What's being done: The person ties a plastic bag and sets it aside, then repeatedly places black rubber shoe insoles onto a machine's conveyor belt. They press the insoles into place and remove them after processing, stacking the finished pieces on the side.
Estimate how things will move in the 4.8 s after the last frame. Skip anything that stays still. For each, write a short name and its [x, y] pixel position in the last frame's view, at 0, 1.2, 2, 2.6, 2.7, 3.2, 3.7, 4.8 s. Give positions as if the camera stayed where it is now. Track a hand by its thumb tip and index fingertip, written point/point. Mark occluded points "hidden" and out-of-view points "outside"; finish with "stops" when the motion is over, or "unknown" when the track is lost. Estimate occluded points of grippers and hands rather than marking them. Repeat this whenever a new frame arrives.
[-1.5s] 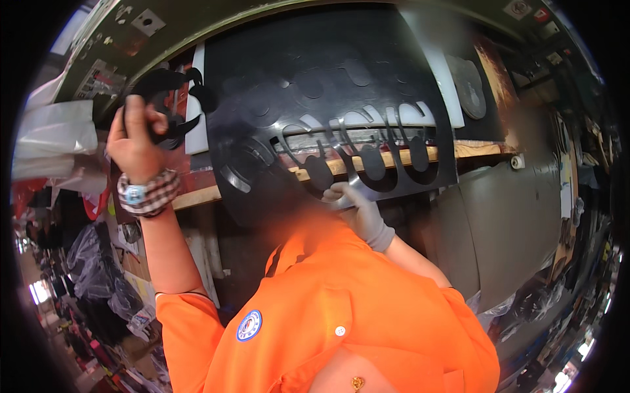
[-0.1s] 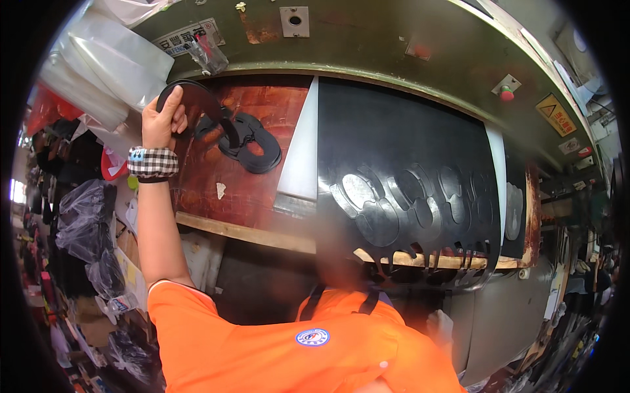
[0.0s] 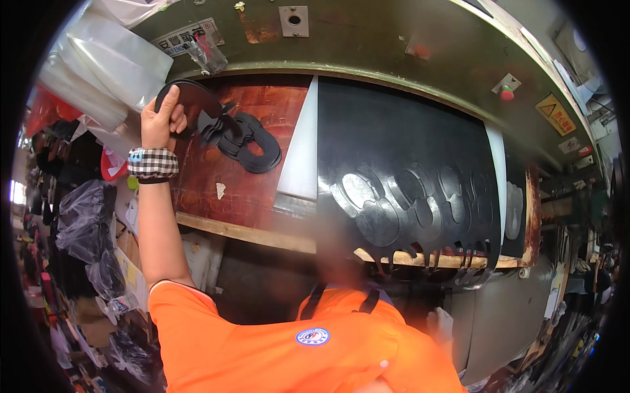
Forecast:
black rubber sheet: [408, 177] [408, 177] [414, 166] [396, 178] [396, 178] [396, 178] [392, 178] [401, 176]
bunch of black rubber cutouts: [195, 102] [251, 138] stops
bunch of black rubber cutouts: hidden hidden [467, 204] [472, 202] [473, 181] [417, 68] hidden hidden
left hand: [173, 86]/[173, 99] [267, 170]/[267, 150] [466, 243]/[473, 231] [470, 178]/[469, 193] [467, 141]/[464, 156] [404, 24]/[402, 48] [440, 250]/[450, 224] [407, 243]/[412, 222]
right hand: [438, 309]/[433, 308] [484, 292]/[479, 292] [470, 257]/[463, 256] [448, 253]/[464, 226] [446, 252]/[464, 227] [463, 245]/[467, 237] [473, 229]/[461, 234] [436, 223]/[428, 244]

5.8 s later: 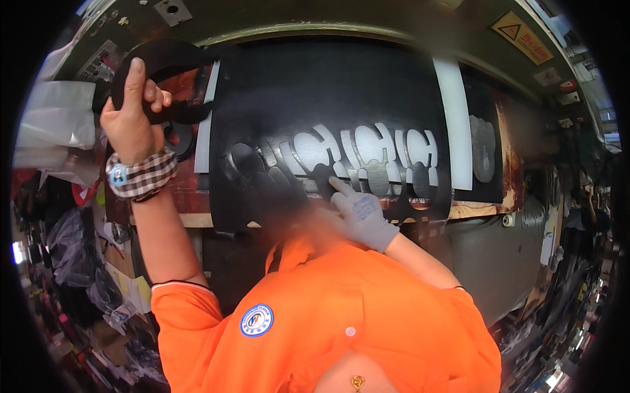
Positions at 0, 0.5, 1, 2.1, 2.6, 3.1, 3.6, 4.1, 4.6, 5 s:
black rubber sheet: [330, 128] [316, 126] [305, 121] [296, 115] [299, 115] [305, 114] [316, 120] [325, 126] [378, 116] [415, 124]
bunch of black rubber cutouts: [162, 79] [196, 116] [221, 143] [155, 140] [114, 141] [126, 143] [105, 130] [171, 130] stops
left hand: [139, 62]/[146, 83] [280, 208]/[274, 186] [201, 129]/[206, 132] [108, 146]/[122, 156] [80, 145]/[91, 147] [77, 151]/[84, 135] [69, 133]/[77, 135] [202, 153]/[195, 135] [245, 123]/[239, 101] [254, 132]/[241, 113]
right hand: [318, 214]/[334, 202] [306, 170]/[306, 202] [269, 218]/[261, 182] [277, 140]/[271, 151] [327, 153]/[323, 159] [332, 151]/[328, 157] [344, 156]/[339, 162] [378, 161]/[371, 167] [469, 188]/[477, 191] [455, 172]/[473, 175]

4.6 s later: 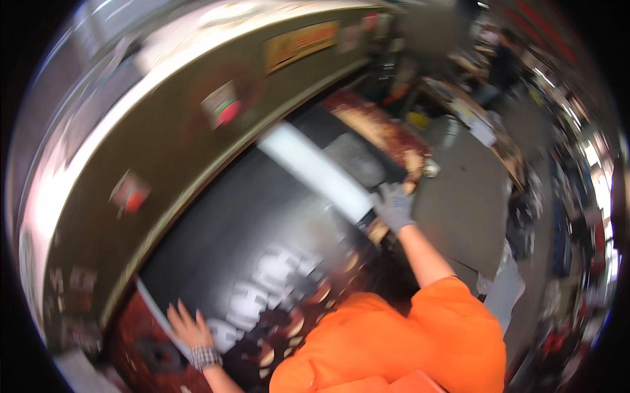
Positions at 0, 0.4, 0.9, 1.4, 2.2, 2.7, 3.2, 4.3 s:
black rubber sheet: [258, 251] [285, 225] [240, 271] [218, 272] [195, 214] [234, 194] stops
gray metal cutting die: [354, 160] [350, 165] [342, 155] [185, 299] hidden hidden [174, 265] [174, 265]
red wooden sliding press table: [271, 241] [271, 241] [271, 241] [271, 241] [239, 220] [259, 190] [263, 212] [231, 264]
left hand: [197, 313]/[179, 302] [207, 315]/[188, 309] [208, 324]/[199, 309] [206, 326]/[184, 321] [167, 300]/[171, 307] [160, 299]/[161, 305] [188, 326]/[188, 332] [191, 325]/[190, 332]
right hand: [375, 196]/[384, 189] [356, 195]/[370, 180] [353, 166]/[357, 152] [220, 308]/[197, 285] [228, 146]/[233, 149] [292, 154]/[299, 154] [198, 247]/[193, 225] [220, 153]/[219, 152]

